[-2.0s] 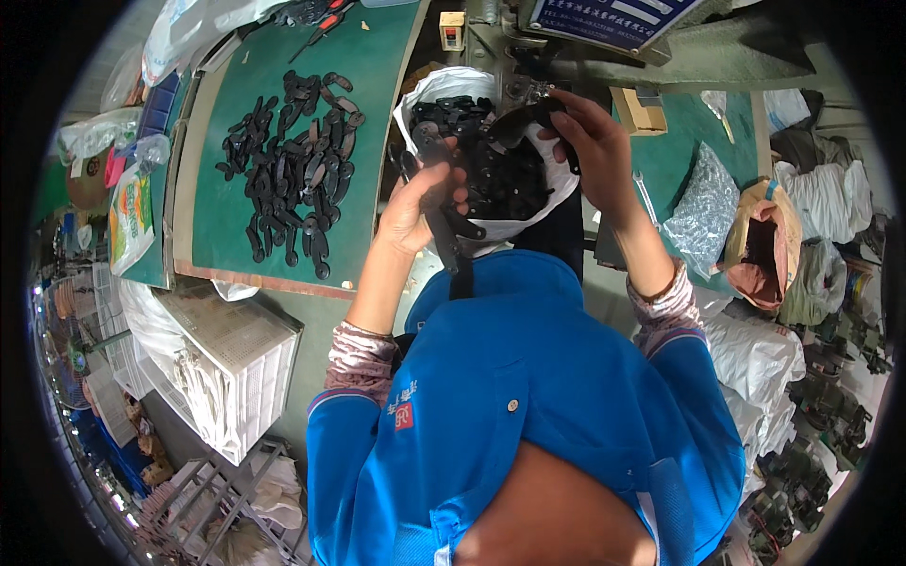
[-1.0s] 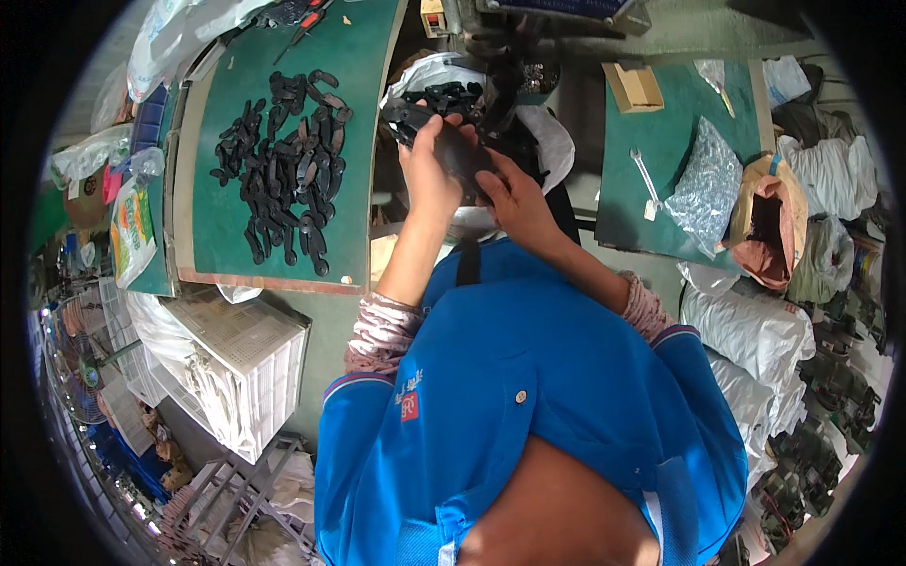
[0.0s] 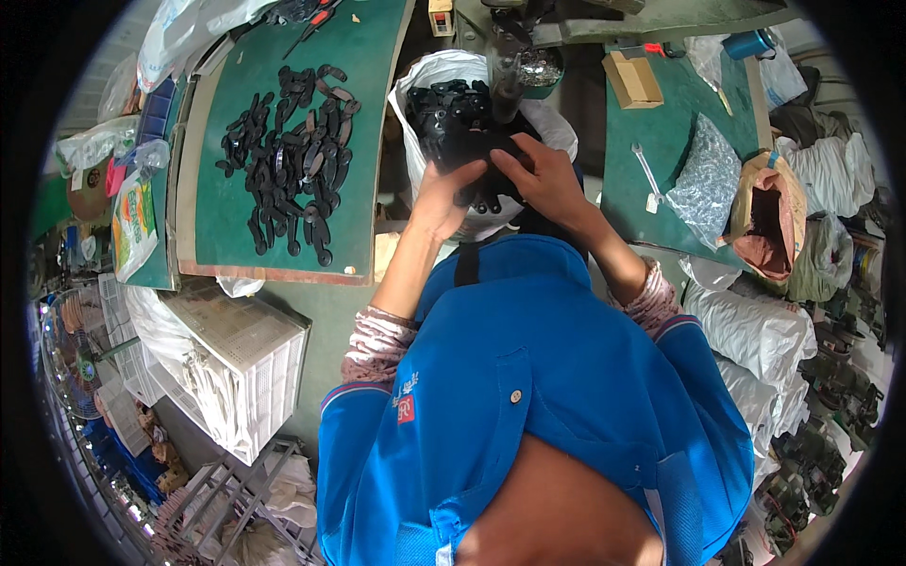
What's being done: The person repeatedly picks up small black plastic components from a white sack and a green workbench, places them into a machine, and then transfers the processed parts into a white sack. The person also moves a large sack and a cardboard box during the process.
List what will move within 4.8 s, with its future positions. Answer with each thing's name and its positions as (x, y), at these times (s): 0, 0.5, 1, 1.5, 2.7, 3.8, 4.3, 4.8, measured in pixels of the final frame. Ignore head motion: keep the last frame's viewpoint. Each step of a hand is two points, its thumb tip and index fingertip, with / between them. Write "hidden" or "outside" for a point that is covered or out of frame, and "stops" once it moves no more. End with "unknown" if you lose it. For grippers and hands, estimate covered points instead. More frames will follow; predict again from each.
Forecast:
bunch of black plastic parts: (456, 156) (466, 153) (459, 141) (452, 138) (467, 151) (458, 155) (469, 176) (458, 151)
curved black plastic part: (503, 153) (509, 137) (527, 102) (504, 77) hidden hidden hidden hidden
curved black plastic part: hidden hidden hidden hidden (501, 147) (499, 69) hidden hidden
curved black plastic part: hidden hidden hidden hidden hidden (538, 133) (507, 154) (510, 66)
left hand: (480, 165)/(475, 136) (496, 171)/(495, 138) (479, 148)/(476, 128) (478, 144)/(473, 125) (485, 164)/(476, 133) (473, 152)/(480, 142) (478, 182)/(517, 185) (465, 158)/(470, 136)
right hand: (500, 158)/(505, 145) (521, 135)/(506, 119) (539, 100)/(532, 82) (512, 128)/(514, 124) (518, 150)/(503, 132) (547, 126)/(533, 112) (525, 137)/(493, 134) (526, 68)/(520, 68)

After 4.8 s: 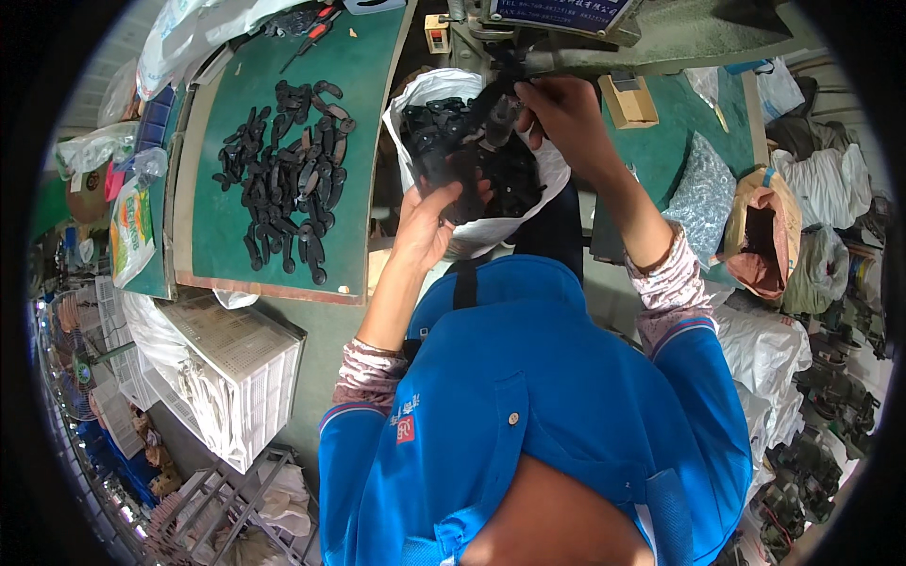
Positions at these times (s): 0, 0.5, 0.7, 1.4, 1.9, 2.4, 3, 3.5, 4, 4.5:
bunch of black plastic parts: (450, 177) (444, 162) (430, 172) hidden hidden hidden hidden hidden hidden hidden
curved black plastic part: hidden hidden (514, 171) (488, 86) (503, 91) (503, 91) hidden hidden hidden hidden
curved black plastic part: hidden hidden hidden (437, 174) (482, 155) (495, 168) (508, 98) (513, 109) hidden hidden
left hand: (457, 184)/(462, 161) (462, 172)/(457, 160) (451, 168)/(442, 162) (445, 183)/(450, 165) (476, 177)/(473, 152) (489, 183)/(491, 164) (487, 95)/(494, 93) (493, 101)/(504, 110) (446, 171)/(438, 163) (305, 179)/(262, 173)
right hand: (519, 93)/(514, 91) (512, 154)/(504, 149) (520, 169)/(511, 149) (517, 90)/(514, 99) (500, 158)/(496, 143) (511, 172)/(505, 151) (527, 110)/(523, 123) (531, 107)/(524, 120) (507, 175)/(504, 181) (536, 220)/(534, 209)

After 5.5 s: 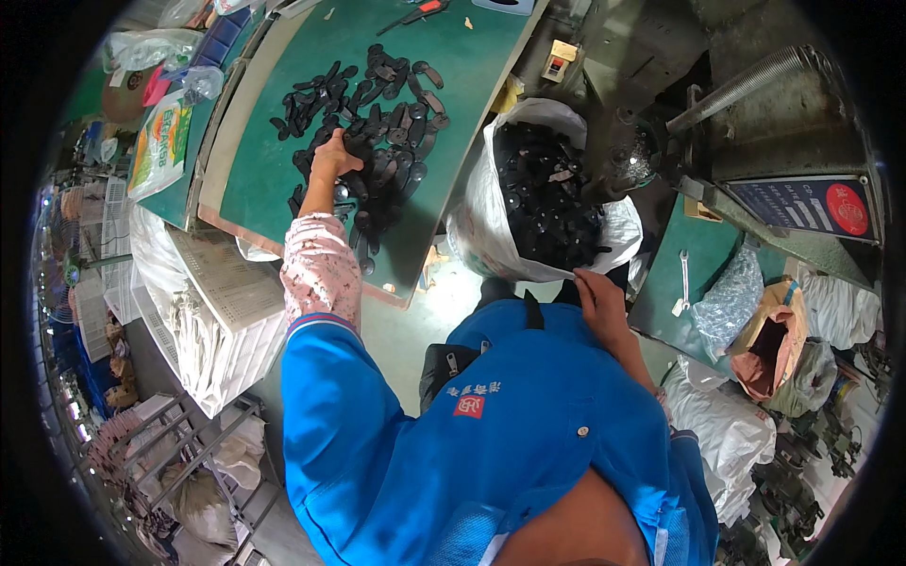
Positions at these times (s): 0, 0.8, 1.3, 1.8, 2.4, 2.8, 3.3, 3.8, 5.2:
bunch of black plastic parts: (344, 149) (303, 186) (305, 201) (368, 197) (485, 224) (534, 241) (534, 212) stops
curved black plastic part: hidden hidden hidden hidden hidden (589, 216) (623, 157) (611, 164) hidden
left hand: (359, 166)/(342, 131) (303, 167)/(299, 172) (297, 183)/(296, 186) (390, 191)/(385, 179) (502, 241)/(494, 214) (547, 263)/(548, 236) (543, 229)/(541, 210) (551, 223)/(549, 206) (554, 198)/(556, 191)
right hand: (581, 283)/(578, 271) (572, 267)/(568, 255) (544, 267)/(538, 257) (405, 200)/(402, 178) (562, 195)/(543, 173) (608, 221)/(598, 202) (648, 170)/(637, 167) (565, 255)/(576, 219) (590, 235)/(585, 224)

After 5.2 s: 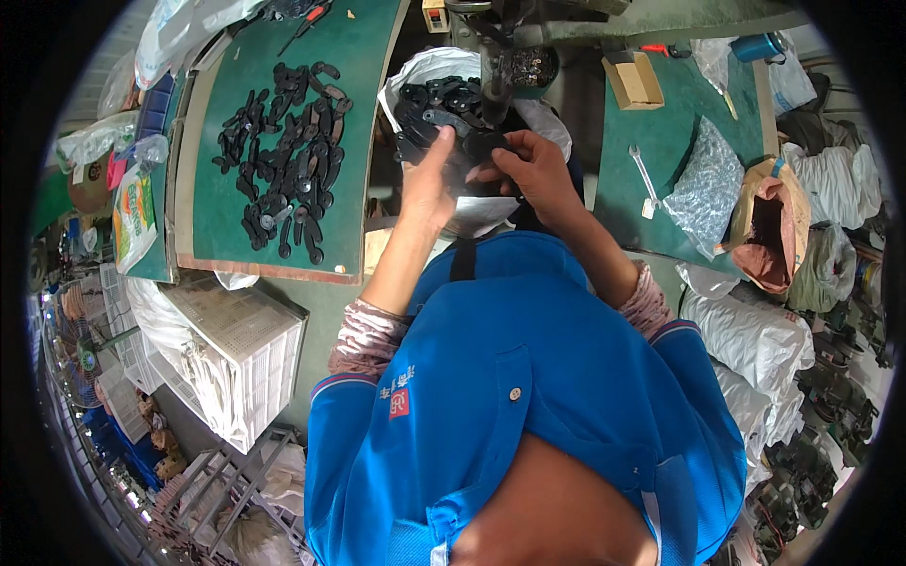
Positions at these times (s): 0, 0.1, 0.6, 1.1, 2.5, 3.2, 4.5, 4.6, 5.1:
bunch of black plastic parts: (432, 144) (403, 125) (416, 97) (417, 85) (408, 170) (423, 155) (440, 161) (440, 157) (449, 145)
curved black plastic part: (488, 144) (497, 136) (514, 75) (510, 63) (497, 62) hidden hidden hidden hidden
curved black plastic part: hidden hidden hidden hidden (552, 117) (496, 76) hidden hidden hidden
left hand: (445, 128)/(451, 123) (429, 121)/(439, 117) (458, 111)/(457, 108) (456, 94)/(457, 90) (427, 165)/(424, 132) (438, 134)/(446, 122) (451, 150)/(454, 141) (450, 146)/(453, 136) (470, 138)/(470, 120)
right hand: (497, 151)/(494, 144) (508, 142)/(505, 129) (534, 83)/(523, 60) (522, 70)/(514, 71) (560, 117)/(553, 93) (505, 124)/(504, 114) (523, 70)/(513, 55) (515, 71)/(508, 61) (511, 134)/(506, 120)

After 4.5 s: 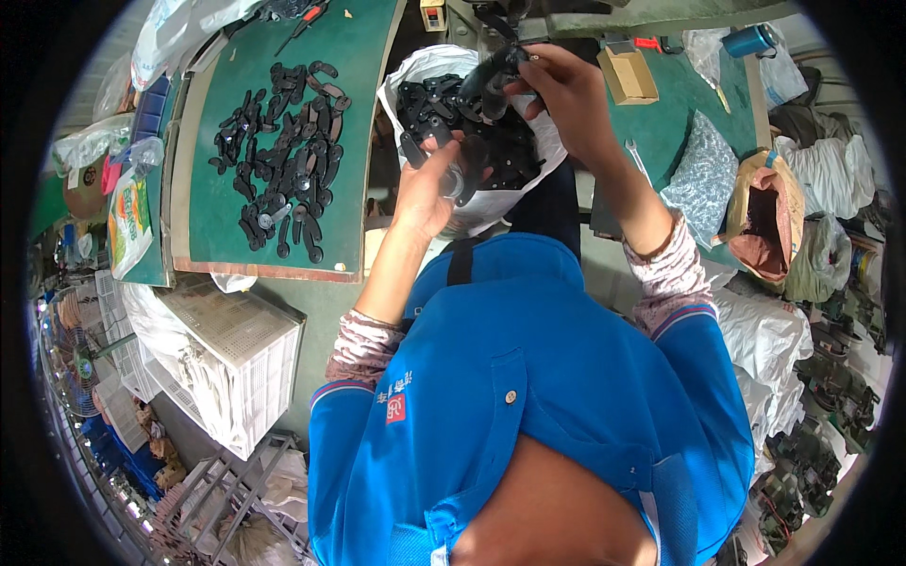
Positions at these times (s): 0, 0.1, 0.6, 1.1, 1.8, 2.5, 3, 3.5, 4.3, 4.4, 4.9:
bunch of black plastic parts: (442, 156) (442, 152) (450, 140) (465, 161) hidden hidden hidden hidden hidden hidden hidden
curved black plastic part: hidden hidden (510, 123) (501, 131) (496, 61) (505, 76) hidden hidden hidden hidden hidden
curved black plastic part: hidden hidden hidden hidden (460, 138) (511, 168) (504, 151) (511, 114) (501, 66) (493, 71) (507, 92)
left hand: (452, 144)/(455, 136) (452, 140)/(454, 131) (471, 133)/(470, 115) (477, 140)/(478, 134) (436, 117)/(465, 104) (490, 170)/(497, 158) (487, 161)/(490, 147) (495, 120)/(502, 113) (477, 70)/(471, 64) (461, 76)/(458, 74) (489, 101)/(495, 104)
right hand: (524, 65)/(514, 50) (515, 66)/(508, 57) (511, 128)/(506, 115) (522, 137)/(518, 114) (510, 79)/(503, 76) (514, 167)/(512, 153) (518, 153)/(509, 129) (520, 113)/(517, 92) (519, 72)/(513, 92) (516, 77)/(512, 98) (535, 90)/(532, 106)

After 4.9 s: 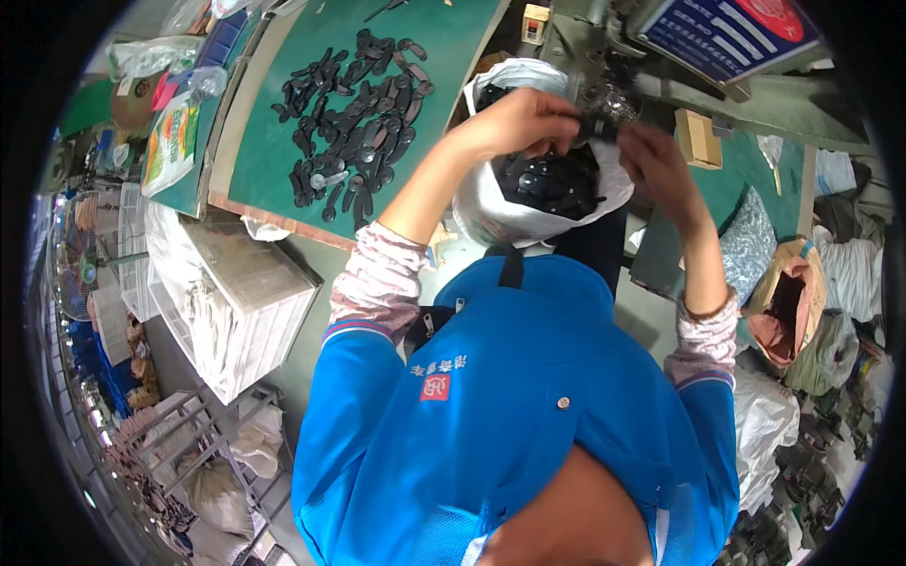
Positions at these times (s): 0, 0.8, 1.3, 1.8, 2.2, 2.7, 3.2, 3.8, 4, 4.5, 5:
bunch of black plastic parts: hidden (385, 135) (388, 129) (364, 128) (317, 156) (479, 133) (519, 142) (519, 172) (522, 174) (536, 178) (535, 201)
curved black plastic part: hidden hidden hidden hidden hidden hidden (560, 160) (603, 117) (602, 98) (594, 100) hidden
curved black plastic part: hidden hidden hidden hidden hidden hidden hidden hidden hidden (562, 165) (580, 169)
left hand: (577, 131)/(580, 135) (396, 160)/(377, 124) (397, 150)/(381, 121) (381, 139)/(355, 125) (338, 141)/(322, 141) (495, 130)/(489, 126) (543, 144)/(539, 138) (539, 171)/(540, 150) (532, 166)/(538, 144) (548, 175)/(543, 140) (546, 195)/(548, 160)
right hand: (621, 133)/(613, 146) (592, 205)/(589, 197) (588, 213)/(582, 206) (590, 216)/(586, 209) (588, 208)/(582, 202) (538, 166)/(533, 152) (565, 157)/(555, 150) (624, 121)/(616, 109) (626, 108)/(614, 100) (570, 163)/(568, 161) (600, 177)/(600, 149)

